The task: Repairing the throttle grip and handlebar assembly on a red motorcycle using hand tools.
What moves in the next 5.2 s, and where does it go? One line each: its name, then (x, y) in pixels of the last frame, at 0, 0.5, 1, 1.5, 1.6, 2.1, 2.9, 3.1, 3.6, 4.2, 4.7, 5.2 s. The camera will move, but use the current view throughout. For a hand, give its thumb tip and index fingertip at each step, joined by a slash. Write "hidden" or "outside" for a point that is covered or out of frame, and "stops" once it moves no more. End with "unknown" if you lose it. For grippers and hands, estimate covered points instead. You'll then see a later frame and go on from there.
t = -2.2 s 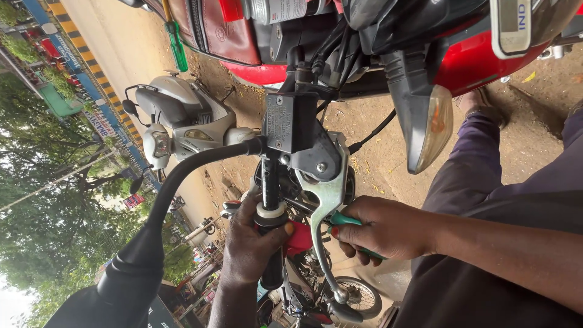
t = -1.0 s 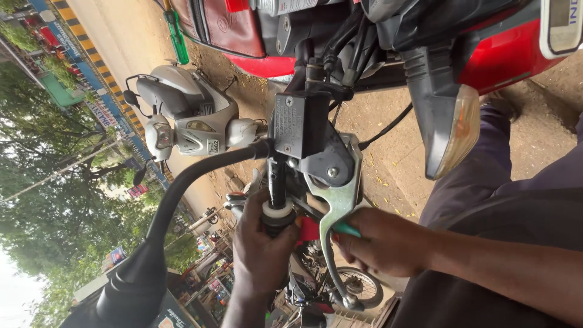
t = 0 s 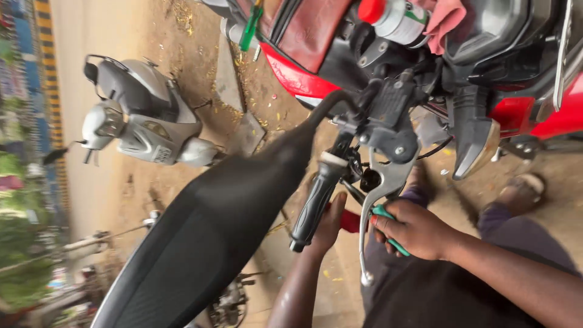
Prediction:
green-handled pliers: (377, 210) (347, 233) (348, 225) (349, 233) (347, 235) (342, 238) (353, 239) (358, 241) (359, 249) (350, 238) stops
red cloth: (350, 221) (343, 222) (336, 223) (313, 245) (320, 244) (326, 237) (331, 243) (334, 243) (338, 236) (334, 237) (333, 240) (334, 233)
left hand: (344, 196)/(335, 184) (347, 189)/(346, 175) (336, 199)/(342, 182) (300, 217)/(302, 204) (307, 208)/(313, 199) (309, 204)/(317, 207) (318, 204)/(325, 210) (320, 201)/(329, 208) (327, 194)/(332, 194) (325, 199)/(329, 205) (324, 198)/(326, 211) (322, 203)/(326, 207)
right hand: (373, 221)/(380, 239) (336, 244)/(344, 250) (340, 247)/(350, 246) (344, 252)/(353, 242) (342, 252)/(352, 243) (333, 253)/(348, 252) (351, 251)/(363, 250) (354, 256)/(359, 250) (360, 265)/(358, 267) (348, 249)/(351, 260) (345, 249)/(357, 249) (345, 247)/(359, 251)

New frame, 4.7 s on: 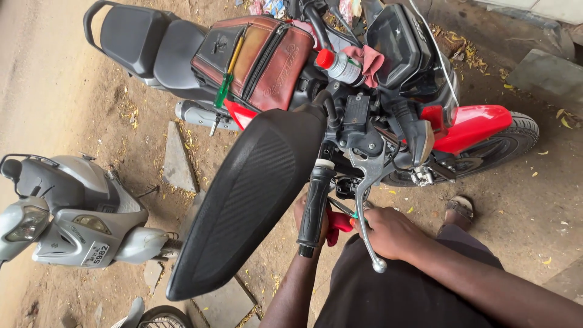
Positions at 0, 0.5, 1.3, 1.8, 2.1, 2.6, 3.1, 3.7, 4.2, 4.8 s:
green-handled pliers: (353, 214) (355, 212) (361, 216) (359, 214) (361, 221) (370, 214) (391, 209) (412, 189) (415, 187) (419, 185)
red cloth: (338, 225) (337, 218) (338, 225) (333, 225) (336, 227) (341, 228) (354, 213) (378, 200) hidden hidden
black throttle grip: (314, 208) (314, 208) (314, 208) (314, 208) (314, 208) (314, 208) (314, 208) (329, 208) (335, 208) (355, 230)
left hand: (320, 188)/(324, 202) (320, 194)/(323, 198) (325, 201)/(324, 207) (324, 197)/(323, 206) (328, 198)/(327, 202) (333, 200)/(334, 195) (340, 173)/(324, 158) (375, 188)/(347, 169) (388, 182)/(363, 176) (396, 194)/(378, 186)
right hand: (354, 222)/(363, 222) (353, 221)/(365, 223) (372, 231)/(367, 240) (363, 219)/(359, 224) (366, 217)/(366, 238) (380, 201)/(373, 225) (395, 194)/(393, 221) (416, 179)/(420, 206) (419, 179)/(425, 204) (435, 189)/(430, 201)

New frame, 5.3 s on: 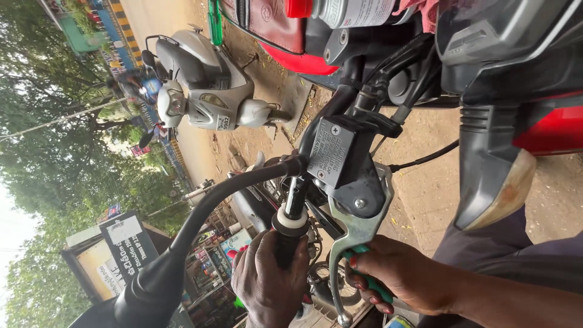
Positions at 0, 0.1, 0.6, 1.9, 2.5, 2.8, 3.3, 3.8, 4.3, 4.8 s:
green-handled pliers: (351, 251) (352, 250) (343, 248) (360, 241) (288, 187) (263, 181) hidden hidden hidden hidden
red cloth: hidden hidden hidden (304, 209) (296, 205) (262, 188) hidden hidden hidden hidden
black throttle grip: (286, 246) (286, 248) (278, 252) (257, 197) stops
black switch housing: hidden hidden hidden hidden hidden hidden (389, 180) (370, 194) (380, 196) (354, 203)
left hand: (304, 242)/(273, 231) (303, 243)/(273, 233) (296, 244)/(262, 235) (302, 186)/(309, 194) (299, 175)/(308, 181) (263, 166)/(268, 151) (271, 188)/(255, 140) (263, 178)/(261, 135) (268, 174)/(263, 131) (274, 174)/(272, 130)
right hand: (353, 259)/(355, 273) (349, 260)/(355, 276) (346, 264)/(348, 273) (353, 257)/(368, 242) (292, 214)/(308, 198) (320, 212)/(338, 200) (316, 188)/(348, 159) (288, 200)/(312, 185) (304, 211)/(324, 201) (277, 227)/(299, 204)

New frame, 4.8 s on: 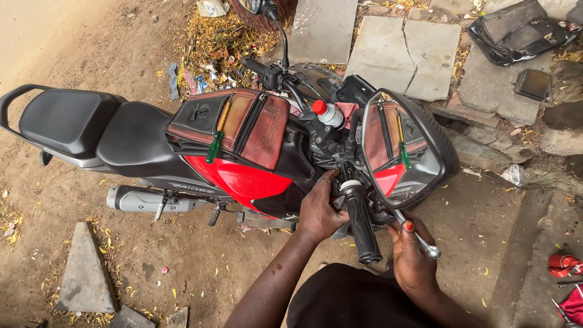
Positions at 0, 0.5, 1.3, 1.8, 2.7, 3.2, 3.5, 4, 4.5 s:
green-handled pliers: hidden (355, 257) (388, 266) (399, 280) (390, 271) (407, 257) (385, 268) (356, 272) (355, 256)
red cloth: hidden (347, 271) (392, 286) (400, 295) (391, 284) (406, 270) (384, 280) (340, 251) (336, 242)
black switch housing: (381, 217) (382, 213) (378, 224) (389, 229) (387, 233) (394, 223) (395, 206) hidden hidden
left hand: (356, 204)/(335, 168) (364, 229)/(353, 205) (375, 239)/(366, 231) (349, 246)/(377, 232) (367, 244)/(390, 240) (380, 227)/(366, 209) (382, 235)/(365, 214) (340, 196)/(345, 191) (333, 197)/(332, 187)
right hand: (410, 225)/(394, 208) (401, 223)/(396, 213) (399, 276)/(388, 236) (413, 249)/(392, 225) (396, 247)/(381, 222) (392, 248)/(377, 204) (390, 214)/(379, 191) (375, 175)/(372, 142) (347, 183)/(346, 165)

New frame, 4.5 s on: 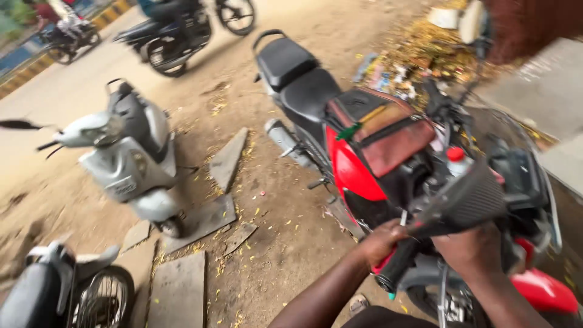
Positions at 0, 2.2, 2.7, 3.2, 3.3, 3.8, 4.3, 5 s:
green-handled pliers: (392, 293) hidden (349, 114) stops
red cloth: (381, 264) hidden (370, 235) (353, 237) (351, 245) (360, 244) (371, 256) (392, 239)
black switch housing: hidden hidden hidden hidden hidden hidden (430, 230) (435, 214)
left hand: (405, 229)/(413, 223) (379, 110)/(381, 106) unknown

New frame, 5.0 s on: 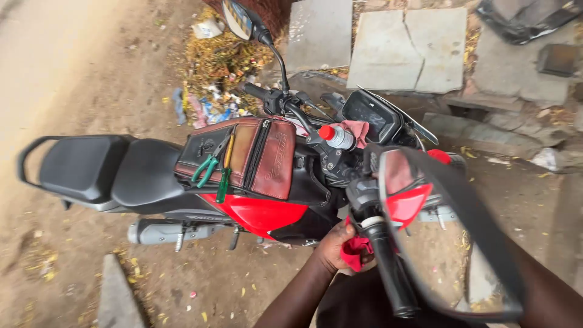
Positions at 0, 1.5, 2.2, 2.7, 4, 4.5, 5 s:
red cloth: (355, 251) (346, 240) (348, 240) (347, 238) (350, 246) (329, 261) (307, 275)
black throttle grip: (391, 267) (372, 256) (375, 260) (350, 246) stops
left hand: (347, 227)/(372, 219) (344, 219)/(374, 213) (341, 217)/(372, 208) (342, 215)/(371, 211) (328, 200)/(369, 206) unknown
right hand: (391, 214)/(383, 177) (382, 280)/(400, 271) (389, 290)/(416, 265) (368, 277)/(396, 245) (344, 257)/(346, 235) unknown

